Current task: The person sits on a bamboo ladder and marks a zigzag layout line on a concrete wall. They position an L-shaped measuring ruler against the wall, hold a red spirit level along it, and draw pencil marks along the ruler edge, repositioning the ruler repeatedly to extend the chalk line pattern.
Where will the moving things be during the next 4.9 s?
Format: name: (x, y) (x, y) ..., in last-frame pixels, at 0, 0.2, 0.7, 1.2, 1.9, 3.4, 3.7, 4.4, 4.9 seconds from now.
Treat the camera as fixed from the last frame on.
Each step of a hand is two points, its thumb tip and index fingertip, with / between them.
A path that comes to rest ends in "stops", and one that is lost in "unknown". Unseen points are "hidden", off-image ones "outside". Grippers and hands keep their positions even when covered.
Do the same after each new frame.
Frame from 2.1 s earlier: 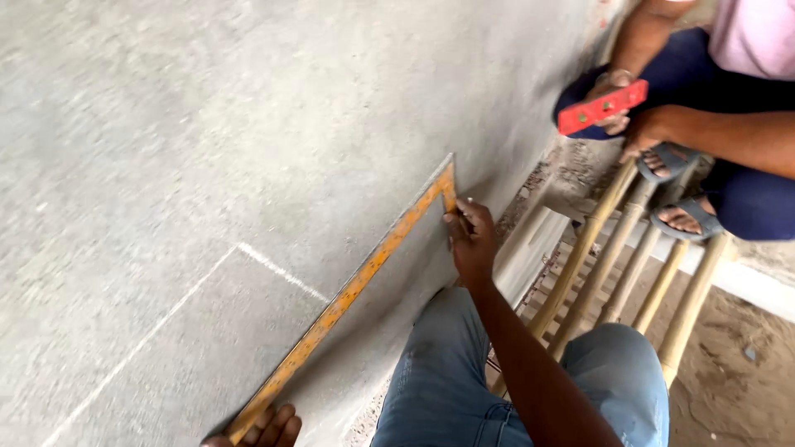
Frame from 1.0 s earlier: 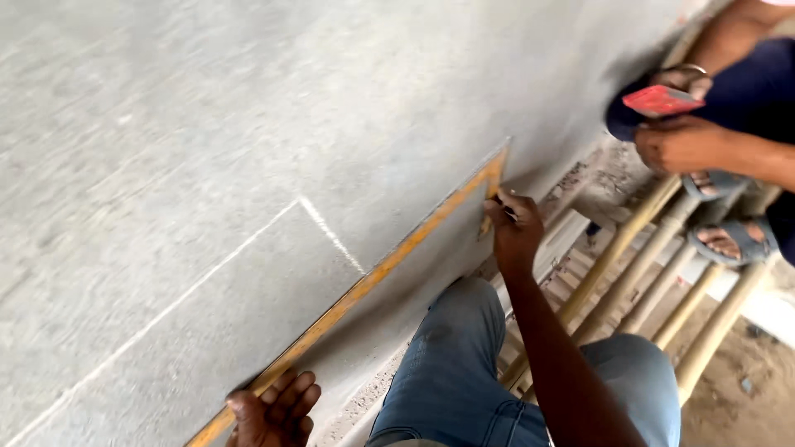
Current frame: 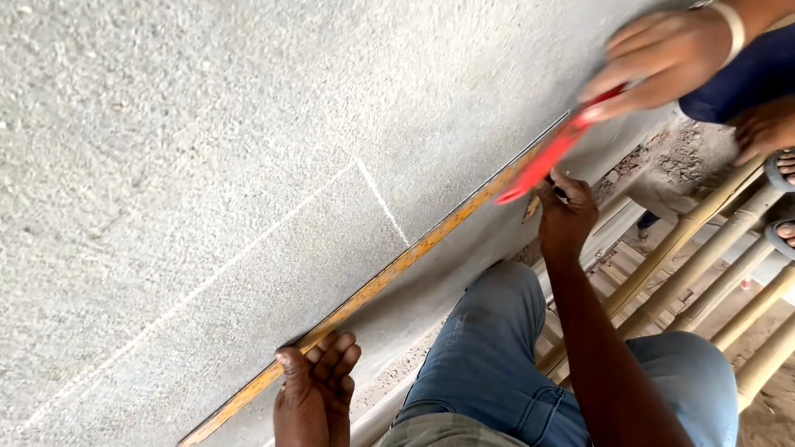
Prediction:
left hand: (280, 349)/(331, 340) (280, 352)/(331, 339) (279, 354)/(333, 342) (280, 353)/(333, 342) (281, 354)/(329, 347) (265, 338)/(314, 340) (263, 335)/(311, 338) (259, 340)/(307, 342) (269, 348)/(317, 343)

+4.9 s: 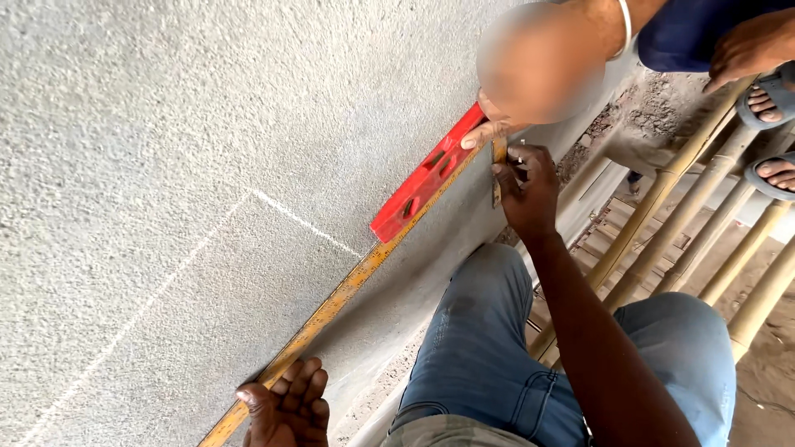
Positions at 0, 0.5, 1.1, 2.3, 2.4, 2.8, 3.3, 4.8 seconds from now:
left hand: (243, 384)/(297, 369) (239, 384)/(296, 370) (241, 387)/(299, 370) (244, 376)/(300, 367) (240, 375)/(299, 368) (235, 375)/(296, 365) (231, 378)/(294, 368) (226, 372)/(284, 363)

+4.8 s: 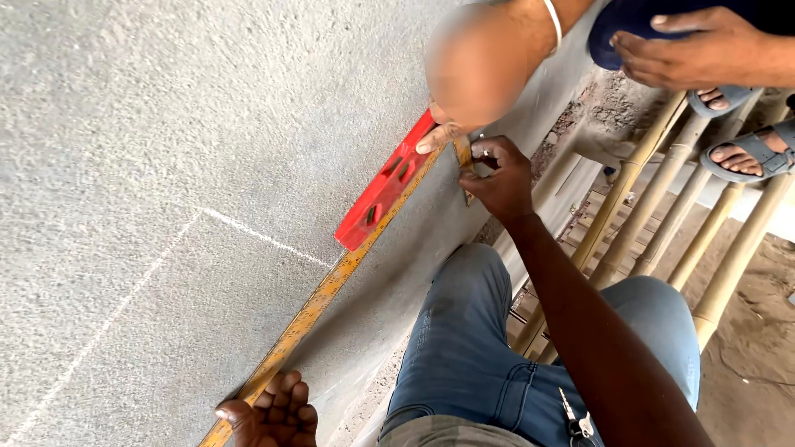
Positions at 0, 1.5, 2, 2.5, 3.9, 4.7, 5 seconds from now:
yellow L-shaped ruler: (329, 287) (338, 280) (336, 287) (345, 273) (335, 280) stops
small white chalk piece: (481, 138) (486, 153) (488, 154) (513, 142) (486, 134) (486, 152) (487, 139)
left hand: (219, 397)/(279, 383) (261, 376)/(276, 358) (268, 378)/(278, 360) (247, 366)/(278, 359) (226, 399)/(284, 376) (227, 398)/(286, 375) (230, 400)/(286, 383)
right hand: (463, 172)/(474, 150) (471, 172)/(478, 163) (473, 174)/(478, 162) (490, 166)/(500, 146) (463, 160)/(473, 140) (463, 163)/(474, 145) (471, 163)/(476, 145)

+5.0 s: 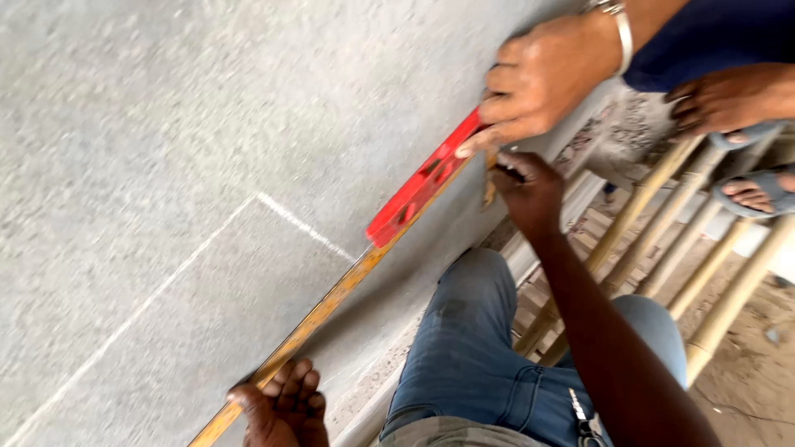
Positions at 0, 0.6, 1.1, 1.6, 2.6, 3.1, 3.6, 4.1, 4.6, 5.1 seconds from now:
yellow L-shaped ruler: (352, 279) (362, 285) (353, 291) (358, 286) (363, 276) (364, 272) (364, 271) (379, 254) (392, 247) (393, 245)
small white chalk piece: (513, 150) hidden hidden hidden hidden hidden hidden hidden (527, 111) (533, 109)
right hand: (494, 173)/(501, 156) (504, 169)/(509, 168) (501, 167)/(510, 173) (512, 172)/(516, 171) (528, 139)/(528, 133) (546, 123)/(551, 112) (531, 136)/(537, 129) (536, 139)/(541, 120) (534, 123)/(534, 115) (536, 120)/(540, 109)

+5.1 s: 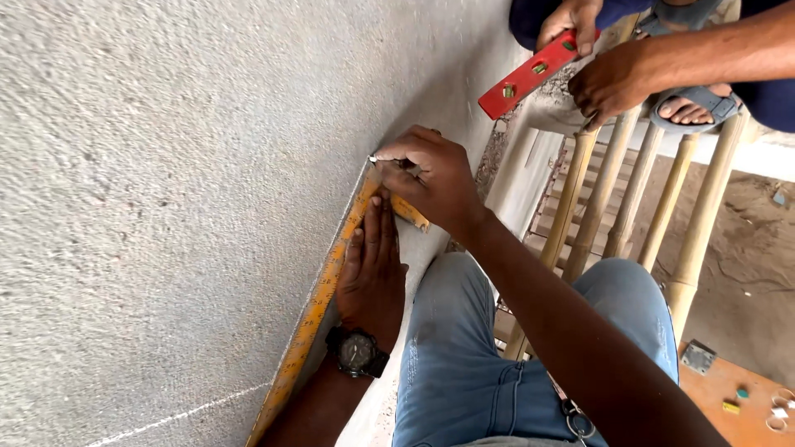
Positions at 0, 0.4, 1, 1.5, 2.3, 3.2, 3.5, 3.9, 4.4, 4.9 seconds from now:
yellow L-shaped ruler: (302, 341) (301, 332) (309, 307) (312, 303) (314, 297) (315, 304) (313, 305) (315, 306) (316, 300) (316, 300)
small white chalk piece: (374, 159) (407, 187) (413, 194) (416, 197) (417, 197) (386, 151) (381, 150) (385, 165) (423, 199) (423, 204)
right hand: (382, 168)/(381, 156) (411, 193)/(412, 186) (418, 202)/(416, 193) (423, 202)/(421, 197) (425, 207)/(423, 199) (396, 164)/(393, 150) (389, 165)/(388, 147) (393, 177)/(390, 169) (431, 207)/(426, 198) (428, 211)/(426, 205)

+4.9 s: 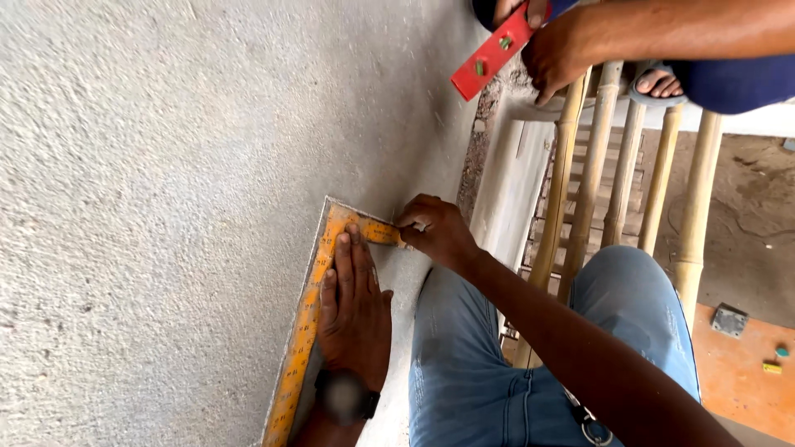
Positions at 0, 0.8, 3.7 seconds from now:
yellow L-shaped ruler: (299, 350) (303, 351) (685, 332)
small white chalk piece: (397, 227) (303, 139) hidden
left hand: (385, 288)/(357, 235) (391, 291)/(361, 242) (584, 284)/(571, 257)
right hand: (404, 234)/(400, 228) (319, 163)/(318, 155) unknown

